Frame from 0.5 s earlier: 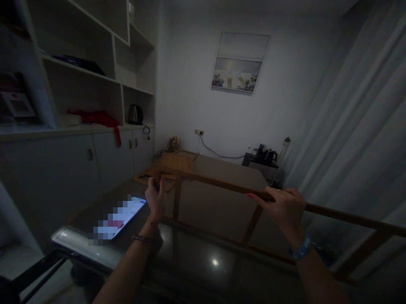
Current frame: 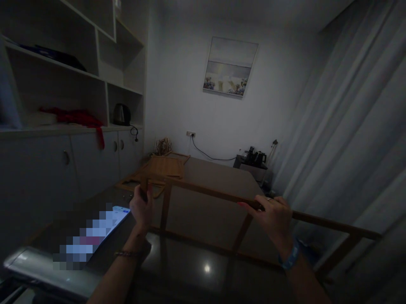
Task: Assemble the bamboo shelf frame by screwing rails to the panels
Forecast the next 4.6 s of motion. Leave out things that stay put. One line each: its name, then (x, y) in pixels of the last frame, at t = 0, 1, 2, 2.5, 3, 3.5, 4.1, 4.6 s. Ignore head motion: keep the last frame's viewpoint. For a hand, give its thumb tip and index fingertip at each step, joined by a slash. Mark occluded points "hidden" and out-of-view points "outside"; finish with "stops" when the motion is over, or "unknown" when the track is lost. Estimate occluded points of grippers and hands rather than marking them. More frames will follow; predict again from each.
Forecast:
ladder-shaped bamboo side frame: (238, 226) (236, 225) (235, 224) (238, 225) (236, 225) (236, 226) (233, 218) (193, 195)
right hand: (242, 203)/(256, 206) (262, 227)/(265, 223) unknown

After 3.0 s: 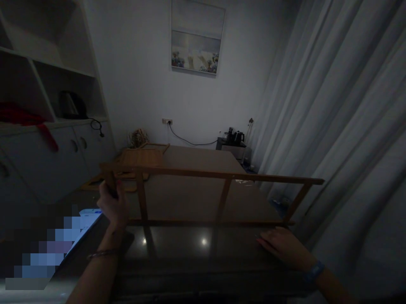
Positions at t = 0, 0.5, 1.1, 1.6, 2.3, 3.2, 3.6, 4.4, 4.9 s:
ladder-shaped bamboo side frame: (217, 199) (216, 200) (212, 194) (171, 181) (164, 186) stops
slatted bamboo shelf panel: (143, 158) (143, 158) (143, 158) (143, 158) (141, 159) (139, 159) (138, 159) (138, 162) (137, 164)
left hand: (120, 183)/(113, 181) (120, 183)/(115, 181) (120, 186)/(117, 181) (123, 189)/(122, 181) (126, 190)/(125, 184) (126, 190)/(124, 184) (127, 191)/(125, 185) (128, 191)/(127, 185) (123, 187)/(126, 183)
right hand: (260, 239)/(264, 244) (226, 234)/(231, 243) unknown

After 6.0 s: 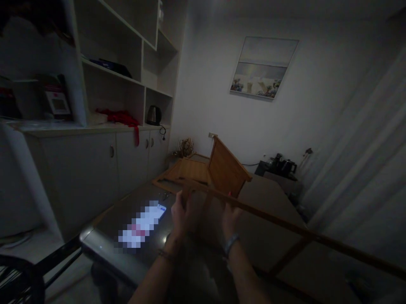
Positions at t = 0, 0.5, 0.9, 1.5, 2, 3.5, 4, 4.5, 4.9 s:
ladder-shaped bamboo side frame: (270, 245) (295, 268) (305, 272) (305, 270) (309, 269) (312, 273) (306, 263) (309, 263) (311, 265)
slatted bamboo shelf panel: (226, 170) (238, 188) (241, 192) (235, 193) (234, 190) (231, 189) (232, 181) stops
left hand: (188, 198)/(187, 193) (195, 204)/(191, 206) (200, 207)/(193, 211) (206, 211)/(200, 213) (207, 214)/(202, 212) (215, 197)/(218, 191) (246, 202)/(245, 191) (249, 196)/(236, 197) (248, 199)/(236, 200)
right hand: (230, 195)/(227, 193) (236, 216)/(230, 214) (239, 222)/(234, 214) (233, 218)/(228, 216) (230, 221)/(229, 214) (227, 218)/(228, 208) (226, 215)/(227, 205) (225, 215)/(227, 203) (223, 214)/(225, 205)

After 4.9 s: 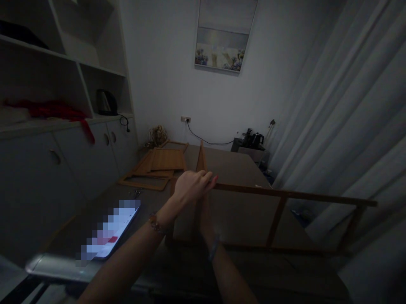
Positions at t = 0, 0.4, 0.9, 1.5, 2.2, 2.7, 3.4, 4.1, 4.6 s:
ladder-shaped bamboo side frame: (266, 220) (272, 221) (273, 226) (265, 220) (262, 218) (263, 221) (263, 222) (262, 219) (259, 221)
slatted bamboo shelf panel: (202, 163) (198, 164) (200, 165) (193, 161) (196, 162) (203, 165) (201, 168) (200, 168) (198, 169)
left hand: (215, 178)/(206, 182) (217, 186)/(204, 183) (210, 190)/(206, 187) (200, 189)/(200, 189) (200, 189)/(204, 183) (212, 192)/(213, 177) (210, 195)/(207, 186) (203, 188)/(205, 186) (203, 188)/(206, 185)
right hand: (195, 197)/(198, 187) (195, 201)/(195, 187) (195, 200)/(195, 188) (190, 197)/(189, 188) (194, 196)/(193, 188) (201, 195)/(199, 186) (197, 202)/(200, 189) (197, 209)/(203, 191) (210, 164)/(215, 156)

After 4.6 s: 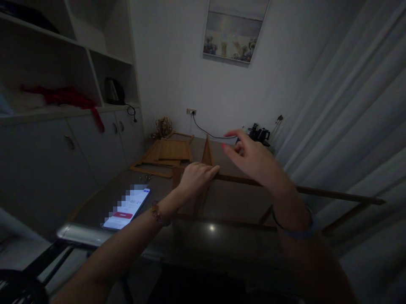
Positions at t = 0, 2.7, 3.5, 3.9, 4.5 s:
ladder-shaped bamboo side frame: (263, 206) (247, 203) stops
slatted bamboo shelf panel: (207, 157) (197, 156) (197, 154) (198, 154) (200, 155)
left hand: (211, 175)/(214, 173) (203, 172)/(201, 169) (206, 181)/(203, 170) (206, 181)/(199, 171) (207, 181)/(200, 172)
right hand: (221, 151)/(225, 145) (199, 156)/(202, 148) (196, 156)/(200, 147) unknown

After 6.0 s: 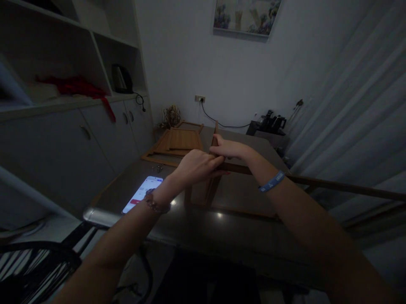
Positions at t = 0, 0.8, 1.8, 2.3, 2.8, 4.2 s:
slatted bamboo shelf panel: (214, 145) (214, 142) (243, 144) (238, 146) (221, 147) (211, 145)
left hand: (226, 173)/(214, 163) (226, 173)/(215, 162) (227, 172)/(219, 153) (226, 172)/(218, 156) (227, 174)/(215, 159) (221, 174)/(210, 163)
right hand: (209, 150)/(212, 136) (210, 148)/(210, 142) (260, 125)/(249, 130) (249, 130)/(241, 127) (223, 144)/(217, 141) (212, 151)/(208, 148)

